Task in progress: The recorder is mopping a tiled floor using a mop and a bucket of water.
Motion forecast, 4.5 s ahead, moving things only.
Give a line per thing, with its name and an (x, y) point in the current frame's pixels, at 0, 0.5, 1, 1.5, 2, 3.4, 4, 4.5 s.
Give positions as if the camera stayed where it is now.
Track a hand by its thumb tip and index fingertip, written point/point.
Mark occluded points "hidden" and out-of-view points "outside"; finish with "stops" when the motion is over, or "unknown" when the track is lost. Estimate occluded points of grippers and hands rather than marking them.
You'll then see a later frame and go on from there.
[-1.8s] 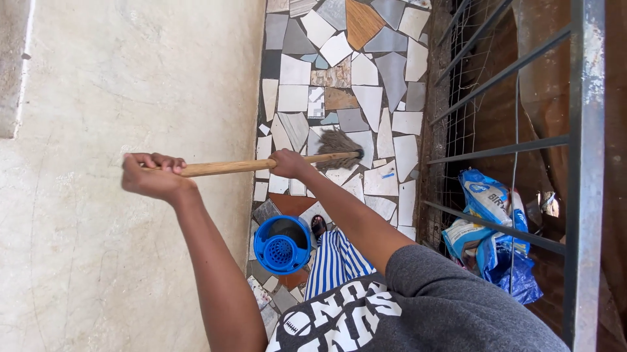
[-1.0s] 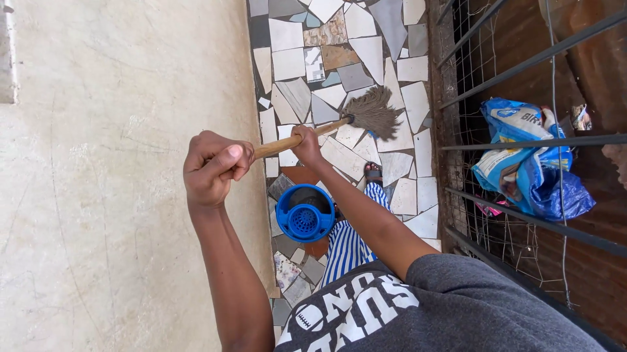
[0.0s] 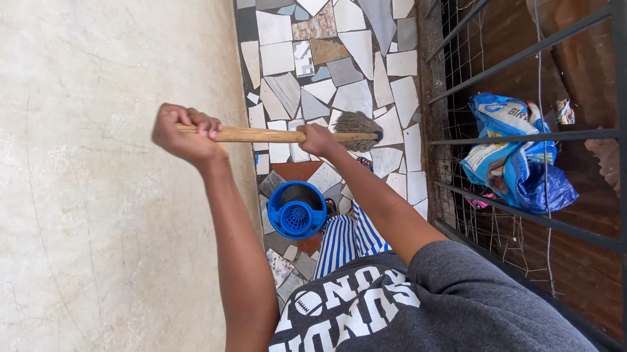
string mop with wooden handle: (304, 137) (339, 113) (258, 86) (280, 121) (313, 175) (392, 235) (382, 280) (351, 286)
left hand: (172, 112)/(185, 127) (295, 106)/(311, 120) (218, 62)/(236, 72) (159, 80)/(163, 86) (219, 154)/(217, 167) (330, 244)/(342, 261) outside (288, 351)/outside
right hand: (303, 141)/(298, 136) (326, 113)/(333, 114) (233, 99)/(232, 88) (282, 126)/(279, 118) (306, 163)/(309, 159) (372, 206)/(372, 202) (337, 235)/(346, 235) (315, 257)/(318, 243)

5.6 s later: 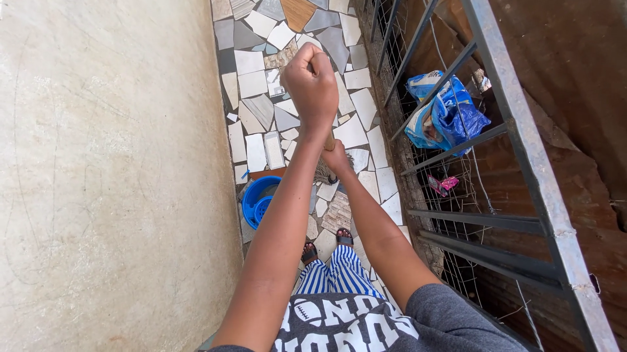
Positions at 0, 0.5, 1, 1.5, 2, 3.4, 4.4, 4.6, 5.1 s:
string mop with wooden handle: (329, 147) (375, 162) (339, 167) (278, 153) (283, 180) (208, 292) (153, 322) (172, 290) (179, 274)
left hand: (314, 56)/(317, 77) (377, 65)/(379, 83) (322, 86)/(321, 102) (225, 106)/(233, 116) (174, 133)/(182, 136) (140, 290)/(109, 259) outside (70, 262)/(70, 274) (109, 242)/(82, 245)
right hand: (317, 148)/(320, 150) (362, 169)/(365, 170) (329, 170)/(328, 165) (267, 162)/(267, 159) (279, 190)/(276, 182) (161, 235)/(172, 226) (49, 269)/(98, 270) (91, 250)/(103, 236) (123, 225)/(122, 214)

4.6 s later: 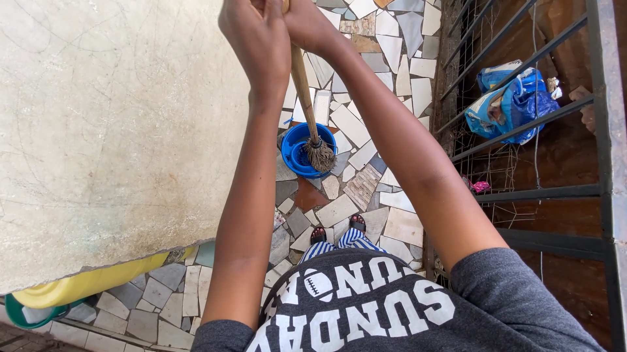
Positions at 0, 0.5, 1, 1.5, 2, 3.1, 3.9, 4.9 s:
string mop with wooden handle: (302, 88) (298, 91) (287, 81) (311, 100) (330, 77) (301, 32) (322, 7) (330, 53)
blue mop bucket with wringer: (309, 150) (309, 150) (309, 150) (309, 150) (309, 150) (309, 150) (352, 60) (372, 82)
left hand: outside/(265, 6) (281, 12)/(265, 1) outside/(218, 3) (314, 97)/(306, 87) (354, 71)/(345, 71) outside outside (320, 2)/(323, 17)
right hand: (258, 19)/(264, 19) (270, 28)/(271, 20) (243, 24)/(247, 24) (307, 109)/(306, 101) (317, 93)/(319, 77) (286, 41)/(287, 40) (303, 31)/(301, 31) (314, 77)/(319, 77)

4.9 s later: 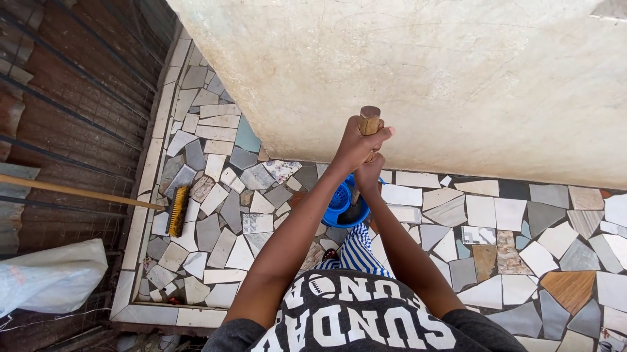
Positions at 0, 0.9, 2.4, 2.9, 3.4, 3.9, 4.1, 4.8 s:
string mop with wooden handle: (365, 156) (341, 156) (154, 218) (103, 215) (66, 193) (51, 182) (52, 172) (49, 141)
blue mop bucket with wringer: (344, 201) (322, 203) (191, 242) (170, 233) (151, 214) (145, 200) (141, 194) (121, 172)
left hand: (392, 130)/(380, 136) (364, 125)/(355, 132) (86, 172)/(97, 195) (18, 172)/(19, 194) outside outside outside outside
right hand: (353, 150)/(355, 156) (330, 151)/(335, 162) (153, 217)/(165, 215) (110, 219)/(124, 216) (86, 209)/(98, 208) (68, 199)/(87, 199) (67, 188)/(83, 188) (70, 154)/(83, 159)

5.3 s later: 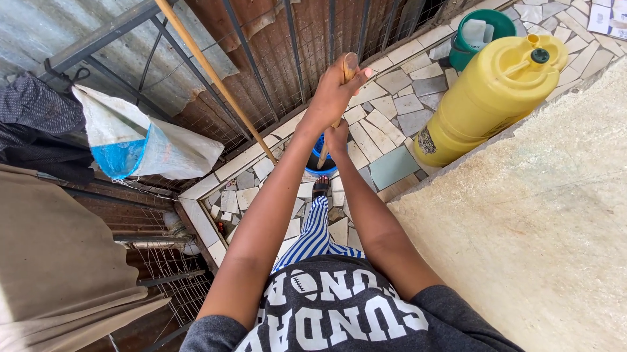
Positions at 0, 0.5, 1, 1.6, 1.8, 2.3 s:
string mop with wooden handle: (335, 120) (332, 105) (334, 62) (312, 49) (311, 59) (318, 54)
blue mop bucket with wringer: (319, 154) (324, 140) (306, 108) (297, 92) stops
left hand: (370, 72)/(354, 79) (364, 50)/(349, 58) outside (327, 12)/(318, 16) (322, 35)/(312, 39) (321, 50)/(310, 50)
right hand: (325, 118)/(326, 126) (321, 109)/(322, 112) (327, 73)/(328, 72) (309, 64)/(312, 65) (309, 71)/(314, 71) (313, 65)/(323, 61)

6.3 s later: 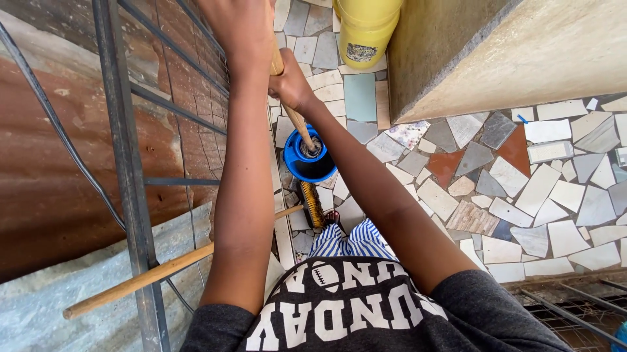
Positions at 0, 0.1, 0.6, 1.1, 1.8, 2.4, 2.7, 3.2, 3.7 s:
string mop with wooden handle: (281, 78) (280, 75) (297, 115) (319, 132) (410, 178) (504, 214) outside outside outside
left hand: outside outside outside/(280, 27) (362, 34)/(321, 10) outside/(569, 115) outside outside outside outside
right hand: (258, 78)/(264, 71) (258, 75)/(266, 69) (273, 84)/(278, 64) (292, 97)/(302, 79) (360, 140)/(369, 135) (431, 152)/(440, 149) (535, 131)/(544, 131) outside (625, 217)/outside

